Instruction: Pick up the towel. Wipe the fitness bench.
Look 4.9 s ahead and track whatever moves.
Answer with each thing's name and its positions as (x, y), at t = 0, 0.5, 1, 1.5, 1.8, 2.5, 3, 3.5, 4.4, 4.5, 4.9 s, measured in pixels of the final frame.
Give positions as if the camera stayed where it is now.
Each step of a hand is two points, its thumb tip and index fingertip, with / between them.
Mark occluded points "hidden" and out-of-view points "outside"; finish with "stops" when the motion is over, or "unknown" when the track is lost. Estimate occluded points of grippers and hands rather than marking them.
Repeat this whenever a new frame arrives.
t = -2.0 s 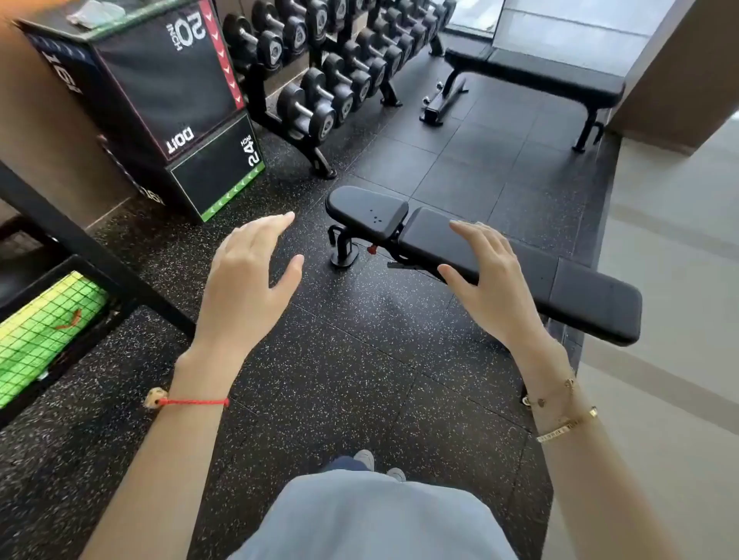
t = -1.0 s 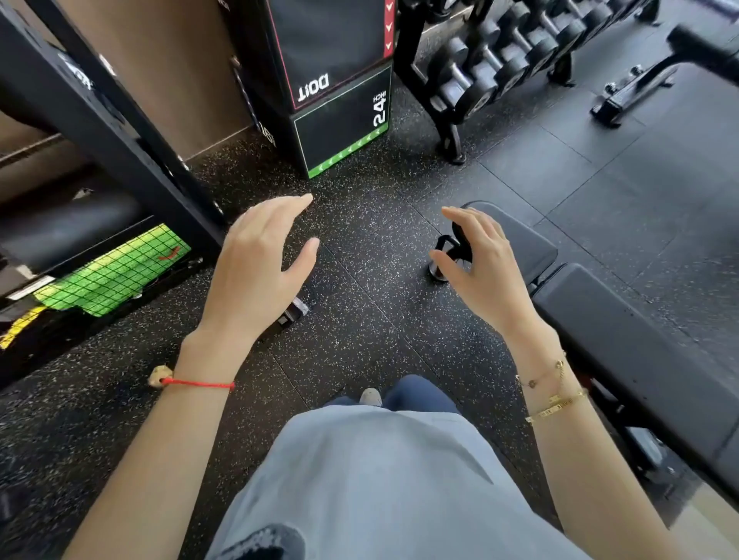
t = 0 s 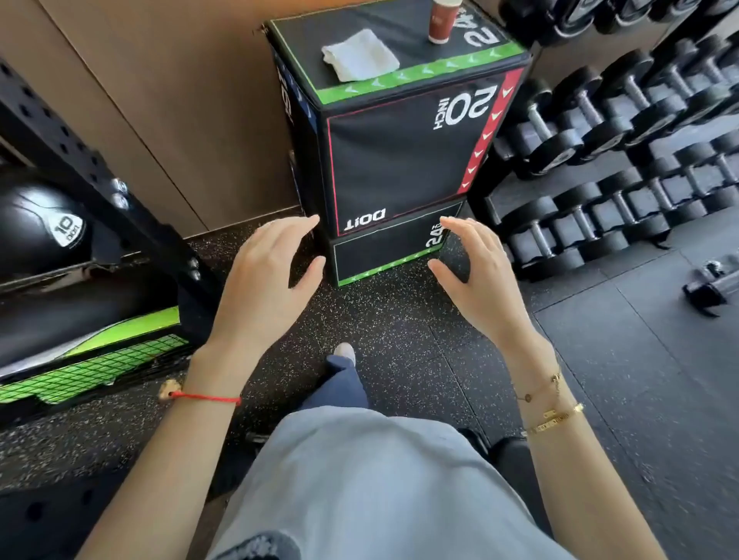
white folded towel: (360, 55) (360, 55) (360, 55) (360, 55) (355, 57) (386, 38) (435, 121) (509, 279) outside outside outside
left hand: (316, 258)/(313, 218) (295, 103)/(292, 73) (309, 55)/(306, 34) (329, 76)/(321, 62) (329, 78)/(322, 66) (336, 75)/(335, 63) (382, 107)/(393, 98) (463, 216)/(483, 208) (599, 469)/(623, 462) (607, 480)/(631, 473) (615, 539)/(633, 526)
right hand: (436, 260)/(446, 222) (390, 113)/(397, 87) (381, 51)/(389, 35) (367, 47)/(379, 29) (369, 52)/(374, 48) (396, 36)/(396, 27) (449, 125)/(457, 115) (524, 287)/(541, 284) outside outside outside

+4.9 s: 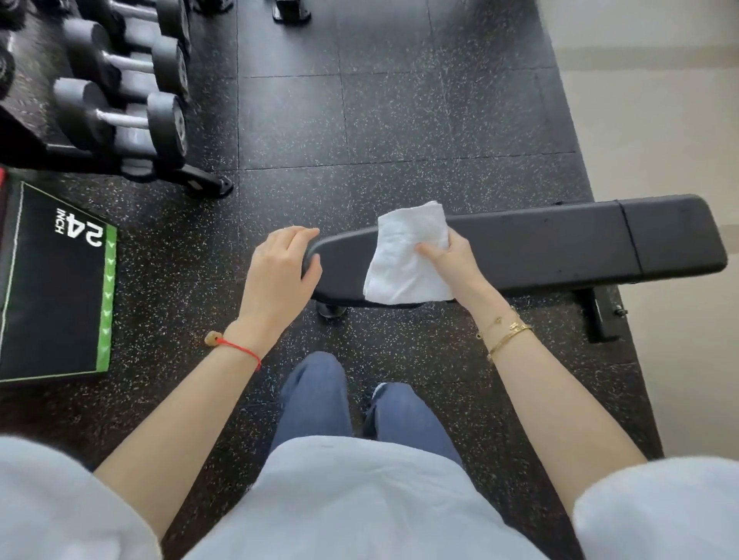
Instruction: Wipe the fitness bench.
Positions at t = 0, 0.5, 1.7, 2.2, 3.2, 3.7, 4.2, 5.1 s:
white folded towel: (406, 255) (384, 263) (396, 258) (396, 252) (399, 281) (345, 278) (348, 275) (395, 265)
left hand: (312, 257)/(312, 233) (337, 272)/(335, 257) (335, 274)/(330, 258) (331, 273)/(330, 258) (331, 273)/(330, 258) (318, 283)/(314, 274) (319, 281)/(316, 269) (333, 269)/(329, 256)
right hand: (417, 245)/(419, 229) (390, 255)/(388, 246) (381, 257)/(387, 236) (384, 250)/(390, 230) (391, 281)/(393, 260) (334, 281)/(330, 260) (335, 277)/(333, 257) (386, 266)/(388, 246)

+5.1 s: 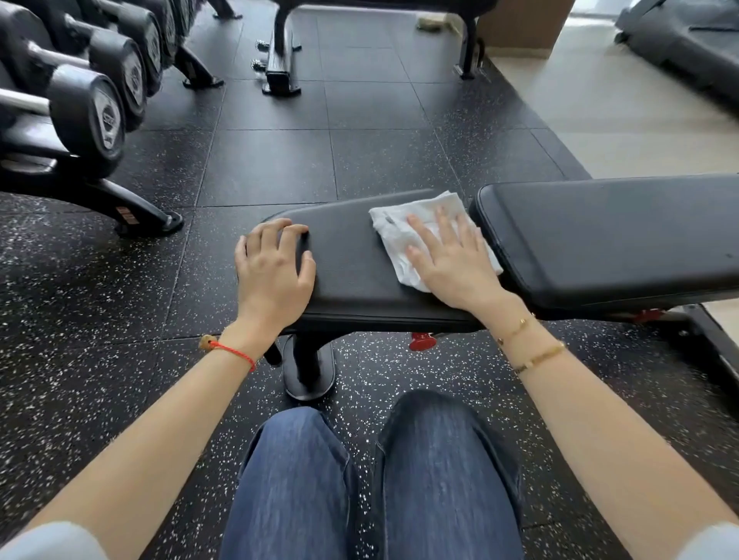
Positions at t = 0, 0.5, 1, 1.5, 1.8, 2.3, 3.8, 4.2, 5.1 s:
white folded towel: (432, 239) (401, 252) (410, 241) (424, 218) (419, 259) (377, 240) (547, 247) (540, 221) (556, 241)
left hand: (305, 253)/(299, 230) (300, 253)/(300, 230) (301, 254)/(301, 232) (300, 255)/(301, 232) (304, 254)/(302, 232) (301, 255)/(300, 232) (470, 251)/(463, 222) (477, 255)/(466, 229) (475, 257)/(466, 227)
right hand: (412, 246)/(412, 215) (380, 263)/(375, 225) (385, 250)/(383, 216) (398, 219)/(400, 193) (402, 269)/(394, 232) (355, 250)/(350, 215) (544, 255)/(541, 225) (518, 229)/(513, 199) (534, 254)/(517, 223)

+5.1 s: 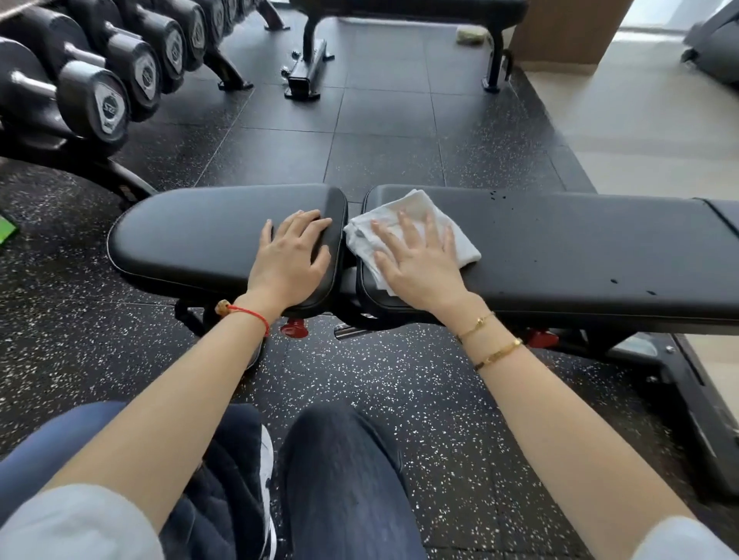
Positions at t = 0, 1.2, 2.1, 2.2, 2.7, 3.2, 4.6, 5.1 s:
white folded towel: (410, 240) (414, 207) (437, 222) (453, 238) (466, 206) (508, 212) (503, 238) (480, 266)
right hand: (378, 249)/(375, 218) (384, 211)/(387, 189) (409, 229)/(408, 202) (426, 245)/(423, 215) (435, 206)/(439, 186) (476, 211)/(482, 192) (472, 237)/(475, 214) (456, 272)/(450, 241)

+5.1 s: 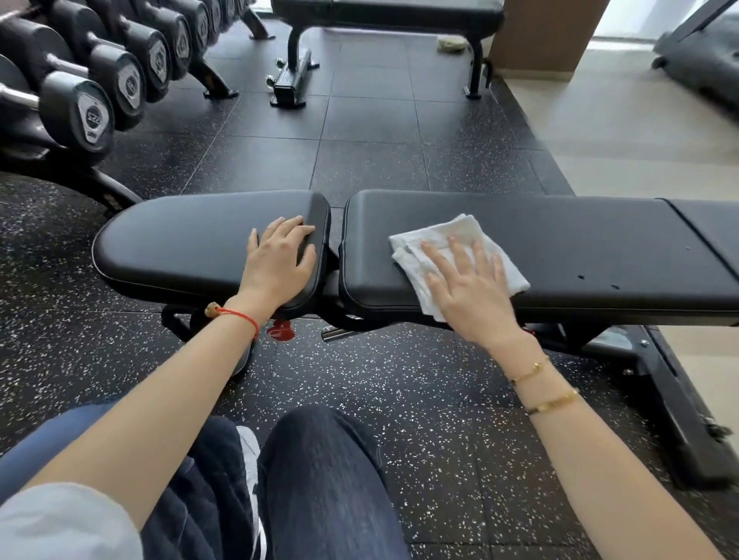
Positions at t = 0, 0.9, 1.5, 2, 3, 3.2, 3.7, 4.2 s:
white folded towel: (456, 264) (491, 259) (501, 244) (507, 245) (529, 212) (499, 230) (573, 238) (599, 253)
left hand: (310, 243)/(311, 225) (415, 248)/(417, 228) (426, 256)/(422, 236) (429, 253)/(422, 236) (437, 253)/(428, 230) stops
right hand: (433, 271)/(428, 241) (460, 254)/(469, 231) (470, 242)/(480, 220) (486, 253)/(479, 224) (508, 220)/(500, 196) (480, 244)/(466, 216) (549, 246)/(543, 218) (582, 260)/(570, 231)

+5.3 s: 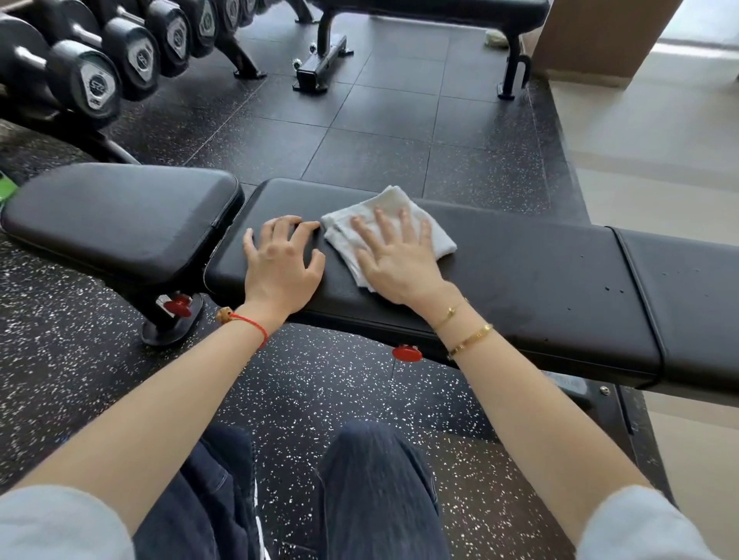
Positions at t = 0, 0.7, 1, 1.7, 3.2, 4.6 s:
white folded towel: (386, 236) (397, 230) (455, 281) (587, 303) (590, 288) (516, 236)
left hand: (314, 250)/(313, 226) (315, 251)/(313, 227) (316, 253)/(312, 226) (421, 273)/(420, 246) stops
right hand: (360, 247)/(358, 214) (368, 240)/(368, 210) (430, 292)/(426, 253) (559, 303)/(562, 271) (560, 283)/(564, 257) (485, 228)/(492, 210)

